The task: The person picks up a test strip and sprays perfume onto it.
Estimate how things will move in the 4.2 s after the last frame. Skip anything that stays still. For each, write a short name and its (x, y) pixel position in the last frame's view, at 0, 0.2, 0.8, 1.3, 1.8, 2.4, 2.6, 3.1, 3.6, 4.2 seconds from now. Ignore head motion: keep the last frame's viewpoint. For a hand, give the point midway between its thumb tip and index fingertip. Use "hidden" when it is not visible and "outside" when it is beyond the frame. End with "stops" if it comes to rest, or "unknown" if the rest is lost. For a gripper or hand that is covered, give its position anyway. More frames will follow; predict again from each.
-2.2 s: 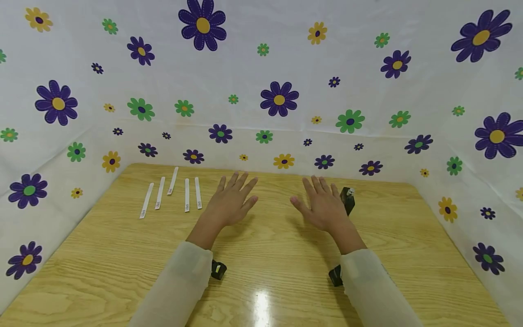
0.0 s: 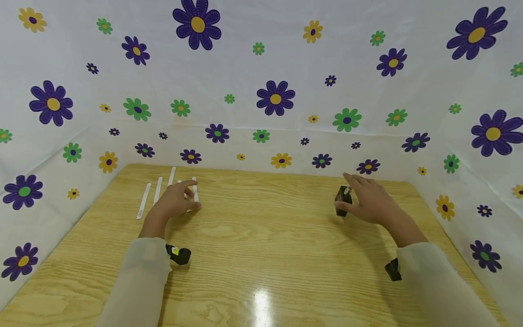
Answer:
white paper test strip: (195, 192) (195, 192) (195, 192) (196, 189) (197, 188) (200, 190) (199, 189) (214, 192) stops

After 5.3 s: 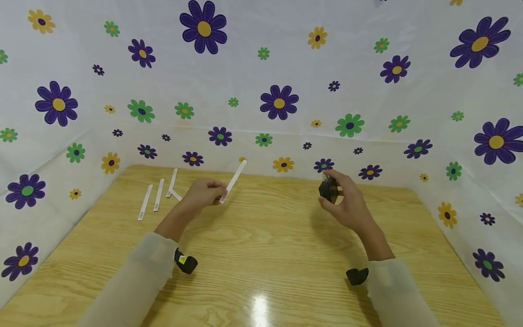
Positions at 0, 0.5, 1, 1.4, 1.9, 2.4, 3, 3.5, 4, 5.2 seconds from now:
black perfume bottle: (328, 190) (324, 190) (321, 192) (317, 194) (315, 197) stops
white paper test strip: (234, 181) (255, 181) (273, 188) (279, 194) (285, 199) (288, 203) (291, 207) (292, 209) stops
left hand: (229, 189) (251, 190) (268, 198) (273, 203) (278, 208) (283, 212) (285, 215) stops
right hand: (321, 185) (317, 182) (317, 184) (313, 188) (311, 191) (309, 192) stops

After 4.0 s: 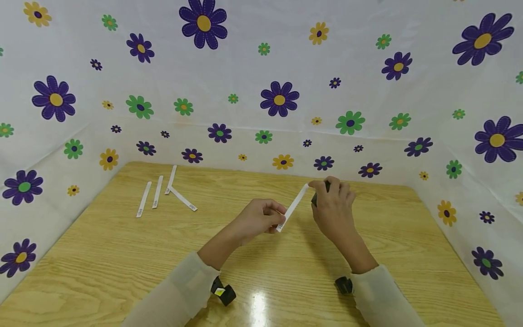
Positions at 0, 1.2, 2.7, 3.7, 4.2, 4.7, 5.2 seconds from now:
black perfume bottle: (317, 197) (315, 197) (323, 192) (330, 189) stops
white paper test strip: (293, 207) (292, 208) (280, 200) (275, 195) stops
left hand: (287, 215) (287, 215) (276, 206) (275, 201) (271, 202) (252, 191) (217, 189)
right hand: (313, 192) (311, 193) (319, 186) (326, 181) stops

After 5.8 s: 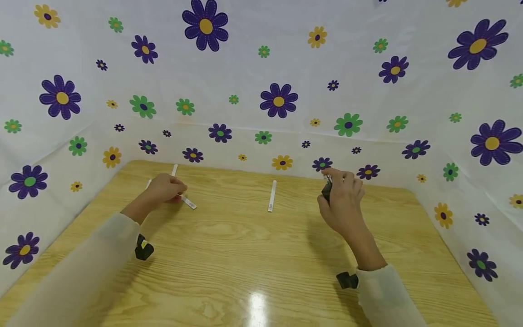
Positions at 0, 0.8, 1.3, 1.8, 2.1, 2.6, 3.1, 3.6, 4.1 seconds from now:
white paper test strip: (149, 183) (149, 183) (148, 194) (148, 195) (150, 193) (151, 195) (150, 196) (152, 196) (153, 189)
left hand: (190, 188) (147, 198) (148, 204) (148, 204) (151, 203) (146, 206) (147, 205) (147, 208) (151, 200)

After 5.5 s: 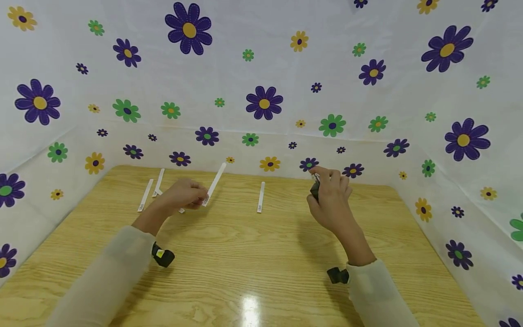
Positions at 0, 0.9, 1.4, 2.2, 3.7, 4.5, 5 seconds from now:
black perfume bottle: (315, 189) (314, 190) (313, 191) (309, 193) (303, 198) stops
white paper test strip: (214, 184) (264, 190) (278, 196) (280, 201) (281, 208) stops
left hand: (211, 196) (257, 201) (271, 207) (274, 212) (274, 219) stops
right hand: (312, 181) (310, 182) (310, 183) (305, 187) (301, 191) stops

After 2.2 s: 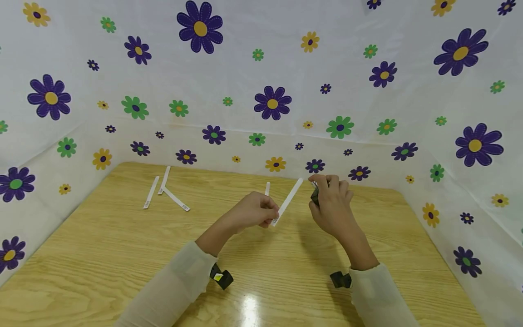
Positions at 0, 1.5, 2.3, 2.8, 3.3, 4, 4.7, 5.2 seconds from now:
white paper test strip: (287, 202) (287, 209) (287, 209) (287, 210) (287, 210) (280, 204) (262, 198) (254, 195)
left hand: (280, 213) (281, 219) (280, 219) (280, 219) (280, 220) (274, 215) (260, 206) (252, 205)

